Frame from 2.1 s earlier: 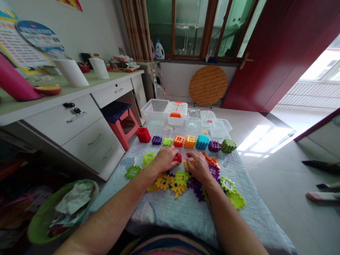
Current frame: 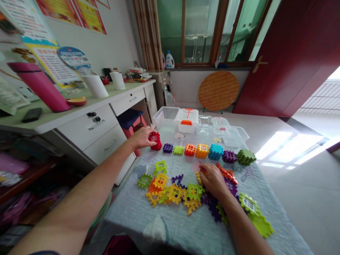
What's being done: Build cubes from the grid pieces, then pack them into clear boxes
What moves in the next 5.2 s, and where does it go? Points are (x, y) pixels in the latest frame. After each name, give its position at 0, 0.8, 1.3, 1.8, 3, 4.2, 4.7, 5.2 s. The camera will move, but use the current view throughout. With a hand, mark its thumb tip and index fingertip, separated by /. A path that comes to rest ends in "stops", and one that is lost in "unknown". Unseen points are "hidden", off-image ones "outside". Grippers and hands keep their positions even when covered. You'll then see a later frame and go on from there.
lime green square frame piece: (160, 168) (160, 168) (160, 168) (160, 168) (165, 164) (165, 164) (167, 164) (167, 166)
left hand: (156, 143)/(157, 135) (152, 145)/(157, 138) (154, 146)/(157, 127) (148, 188)/(154, 171) (163, 166)/(165, 160) (166, 164)/(165, 159) (165, 168)/(170, 160) (163, 171)/(167, 164)

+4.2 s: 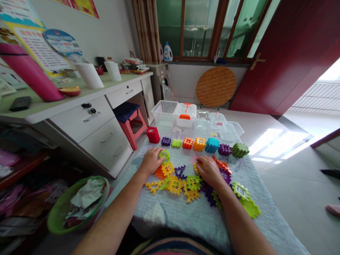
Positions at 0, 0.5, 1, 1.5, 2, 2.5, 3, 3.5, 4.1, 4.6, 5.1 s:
lime green square frame piece: (164, 156) (166, 156) (165, 158) (169, 152) (167, 154) (165, 152) (165, 153) (165, 153) (165, 153) (165, 153) (168, 162)
left hand: (164, 156)/(164, 151) (164, 160)/(169, 153) (162, 162)/(165, 156) (167, 153)/(171, 149) (168, 155)/(170, 152) (165, 150)/(167, 150) (167, 150)/(165, 147) (165, 145)/(163, 148) (166, 159)/(165, 149) (165, 158)/(165, 149) (160, 158)/(169, 153)

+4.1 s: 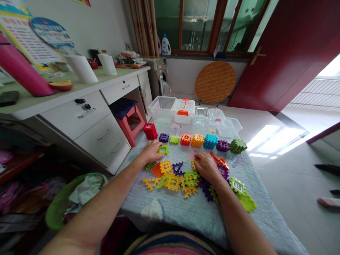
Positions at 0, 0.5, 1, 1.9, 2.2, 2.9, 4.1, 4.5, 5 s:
lime green square frame piece: (163, 149) (162, 149) (166, 159) (166, 157) (169, 151) (175, 138) stops
left hand: (163, 155)/(163, 145) (162, 154)/(162, 145) (157, 155)/(166, 150) (157, 159)/(171, 154) unknown

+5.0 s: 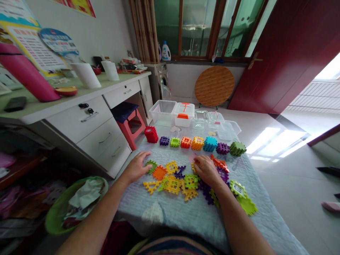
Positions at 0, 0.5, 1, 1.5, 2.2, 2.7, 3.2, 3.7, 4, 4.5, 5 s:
yellow square grid piece: (172, 167) (172, 167) (172, 167) (172, 167) (172, 167) (173, 167) (173, 160) (189, 157) stops
yellow piece with white window: (194, 169) (194, 169) (194, 169) (194, 169) (197, 168) (194, 162) (194, 162) (199, 156) (198, 157) (192, 155) (191, 157)
left hand: (151, 164)/(152, 155) (171, 153)/(174, 143) (184, 147)/(187, 140) (185, 146)/(188, 134) (148, 174)/(151, 164) (172, 172)/(173, 164) (170, 162)/(173, 162) (186, 150)/(189, 151) (182, 149)/(186, 149) (160, 152)/(161, 151) (158, 151)/(159, 150)
right hand: (195, 165)/(193, 163) (195, 165)/(193, 164) (201, 158)/(198, 157) (214, 151)/(211, 149) (198, 174)/(193, 165) (195, 167)/(194, 155) (195, 167)/(194, 156) (198, 162)/(198, 151) (199, 164)/(196, 152) (192, 162)/(189, 153) (191, 163)/(187, 155)

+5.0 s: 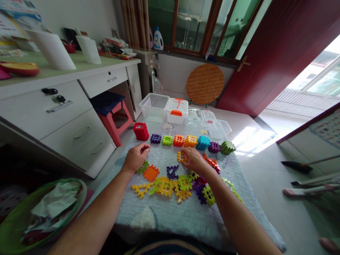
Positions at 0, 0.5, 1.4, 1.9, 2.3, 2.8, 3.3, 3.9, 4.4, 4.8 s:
yellow square grid piece: (182, 157) (189, 146) (189, 142) (192, 140) hidden hidden hidden hidden hidden hidden
yellow piece with white window: (183, 156) (190, 144) (192, 139) stops
orange triangular grid pieces: (211, 163) (211, 163) (211, 163) (211, 163) (209, 160) (205, 161) (205, 162) (200, 169) stops
purple square grid piece: (204, 174) (204, 174) (204, 174) (204, 174) (204, 174) (204, 174) (204, 174) (204, 174) (206, 173) (210, 169)
right hand: (184, 162)/(180, 154) (189, 153)/(186, 141) (195, 143)/(191, 130) (218, 156)/(217, 150) (212, 164)/(210, 158) (209, 161)/(207, 158) (212, 163)/(209, 156) (207, 165)/(203, 155) (209, 173)/(201, 164) (203, 171)/(202, 163)

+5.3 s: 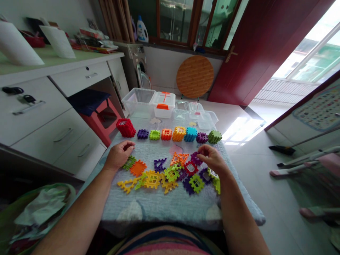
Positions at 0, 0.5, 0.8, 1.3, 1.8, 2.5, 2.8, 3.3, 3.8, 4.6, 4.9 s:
purple square grid piece: (197, 158) (196, 154) (197, 154) (204, 150) (204, 151) (204, 151) (204, 151) (205, 151) (204, 151) (204, 135) (204, 135)
purple square grid piece: hidden hidden hidden (197, 159) (197, 159) (206, 148) (204, 150) (205, 149) (204, 149) (204, 134) (204, 134)
right hand: (197, 156)/(198, 154) (195, 160)/(195, 151) (196, 160)/(194, 149) (203, 157)/(202, 149) (201, 166)/(195, 157) (211, 147)/(210, 144) (208, 149)/(209, 148) (202, 154)/(207, 150) (201, 154)/(205, 148) (205, 140)/(202, 132) (204, 141)/(201, 131)

